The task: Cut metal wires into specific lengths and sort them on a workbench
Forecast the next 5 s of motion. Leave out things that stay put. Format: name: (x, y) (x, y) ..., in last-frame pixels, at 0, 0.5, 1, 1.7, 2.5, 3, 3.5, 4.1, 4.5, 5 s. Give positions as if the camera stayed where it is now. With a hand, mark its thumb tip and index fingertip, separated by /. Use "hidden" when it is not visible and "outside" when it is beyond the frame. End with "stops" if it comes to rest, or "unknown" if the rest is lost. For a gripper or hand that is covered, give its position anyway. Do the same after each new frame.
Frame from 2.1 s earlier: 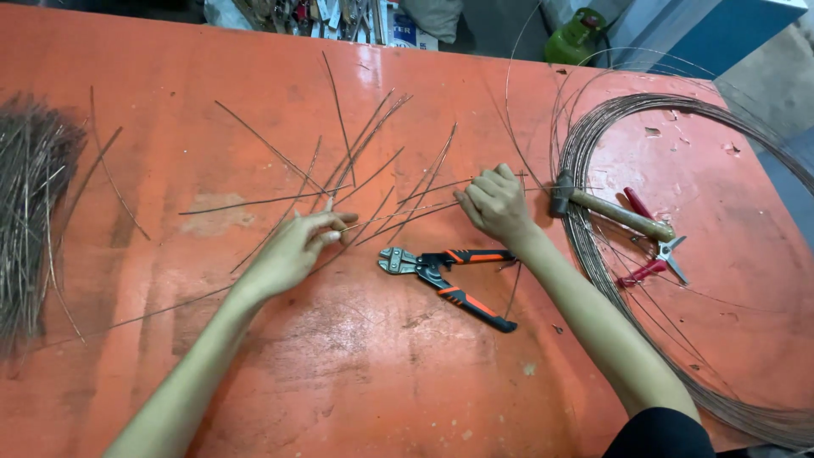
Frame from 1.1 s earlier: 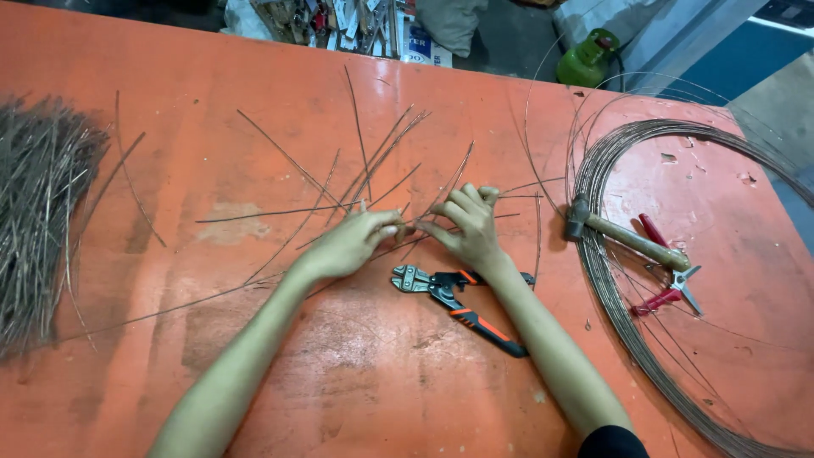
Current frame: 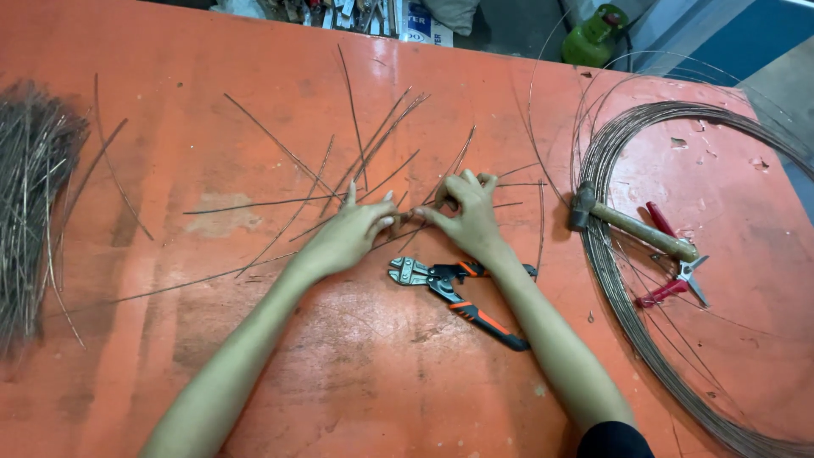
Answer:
long metal wire strand: (337, 244) (326, 231) (323, 245) (322, 229) (319, 234) (311, 231) (307, 230) stops
left hand: (385, 221)/(402, 218) (388, 225)/(390, 221) (372, 230)/(370, 225) (360, 224)/(358, 225) (360, 226)/(351, 223) (353, 221)/(350, 212) (347, 223)/(354, 206) (348, 225)/(349, 214) (338, 221)/(344, 209) (336, 215)/(338, 206)
right hand: (413, 213)/(440, 205) (416, 214)/(446, 211) (418, 211)/(436, 200) (427, 206)/(435, 198) (435, 203)/(454, 203) (426, 207)/(454, 198) (423, 206)/(451, 204) (421, 208)/(453, 210) (419, 206)/(449, 205) (423, 209)/(439, 184)

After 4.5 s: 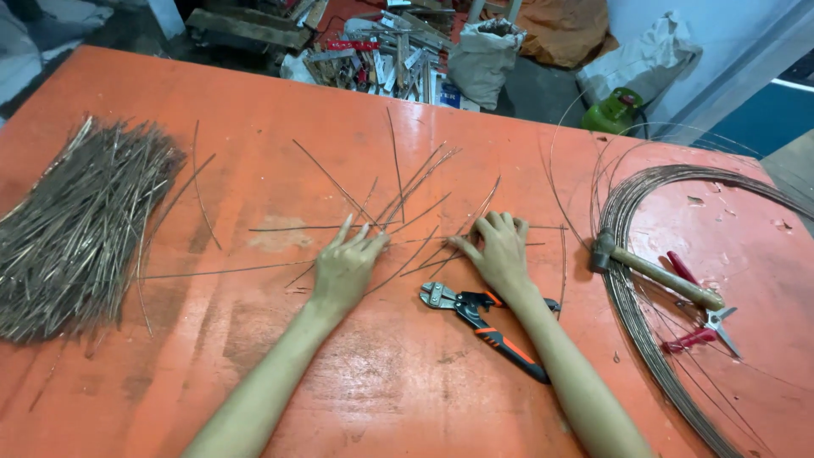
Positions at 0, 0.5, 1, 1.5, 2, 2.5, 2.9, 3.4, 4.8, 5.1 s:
right hand: (451, 240)/(478, 241) (455, 244)/(470, 223) (460, 234)/(476, 237) (458, 240)/(476, 229) (453, 242)/(472, 224) (432, 240)/(472, 191) (428, 244)/(468, 192) (418, 243)/(461, 190) (420, 248)/(457, 197) (478, 377)/(499, 302)

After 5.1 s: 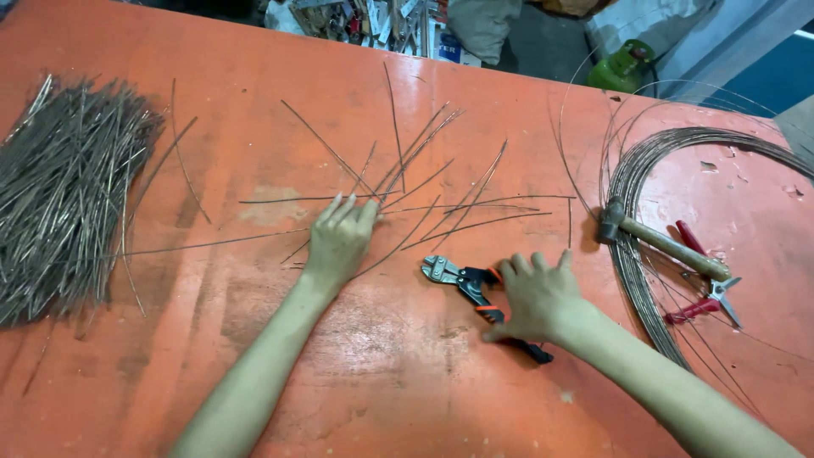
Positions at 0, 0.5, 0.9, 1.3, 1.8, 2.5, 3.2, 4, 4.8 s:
orange and black bolt cutters: (481, 290) (490, 276) (468, 250) (438, 243) (442, 265) (422, 263) (427, 257) (481, 265) (483, 263)
long metal wire strand: (341, 221) (340, 220) (337, 222) (333, 219) (331, 218) (330, 223) (332, 221) (302, 217) (259, 218)
left hand: (380, 218)/(376, 206) (375, 218)/(359, 216) (378, 219)/(358, 218) (373, 217)/(358, 218) (366, 218)/(355, 219) (370, 210)/(365, 213) (372, 210)/(360, 219) (370, 218)/(355, 221) (360, 234)/(355, 226)
right hand: (482, 346)/(504, 271) (520, 307)/(523, 268) (484, 307)/(462, 275) (463, 300)/(449, 279) (456, 323)/(428, 306) (436, 313)/(424, 309) (429, 305)/(432, 302) (445, 265)/(447, 226) (376, 241)/(372, 232)

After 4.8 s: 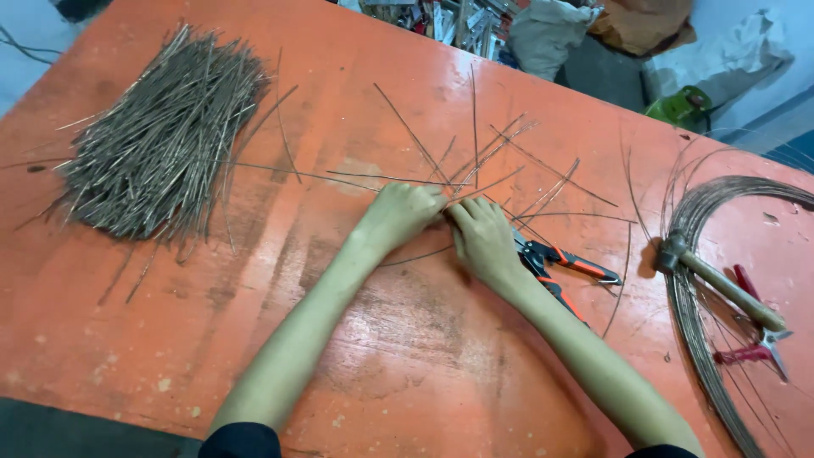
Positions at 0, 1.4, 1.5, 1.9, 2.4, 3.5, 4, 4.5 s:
long metal wire strand: (350, 183) (263, 227) (272, 227) (232, 210) (117, 346) (443, 155) (482, 177) (495, 195)
left hand: (438, 216)/(436, 207) (287, 246)/(279, 232) (317, 236)/(317, 227) (311, 220)/(289, 197) (206, 290)/(213, 297) (541, 169)/(545, 170) (559, 193)/(573, 198) (608, 248)/(615, 254)
right hand: (451, 225)/(450, 216) (348, 248)/(343, 241) (361, 255)/(351, 248) (339, 260)/(314, 220) (262, 260)/(223, 265) (600, 180)/(590, 171) (617, 200)/(616, 199) (658, 284)/(651, 268)

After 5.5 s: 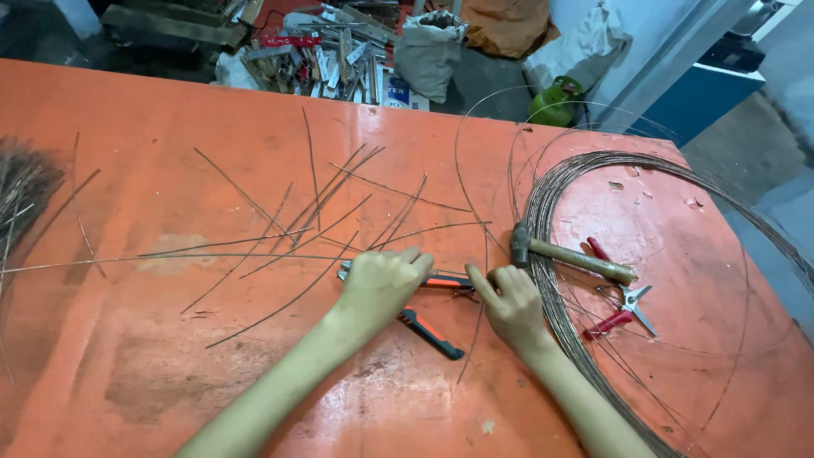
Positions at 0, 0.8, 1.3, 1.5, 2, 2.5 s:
long metal wire strand: (331, 258) (298, 295) (308, 301) (307, 306) (306, 336) (313, 334)
left hand: (416, 267)/(421, 272) (329, 288)/(349, 287) (320, 297)/(340, 287) (329, 293)/(344, 271) (340, 327)/(343, 309) (332, 335)/(340, 319)
right hand: (495, 279)/(469, 269) (452, 266)/(466, 266) (441, 277)/(454, 250) (420, 291)/(450, 247) (409, 298)/(417, 257) (396, 306)/(432, 238)

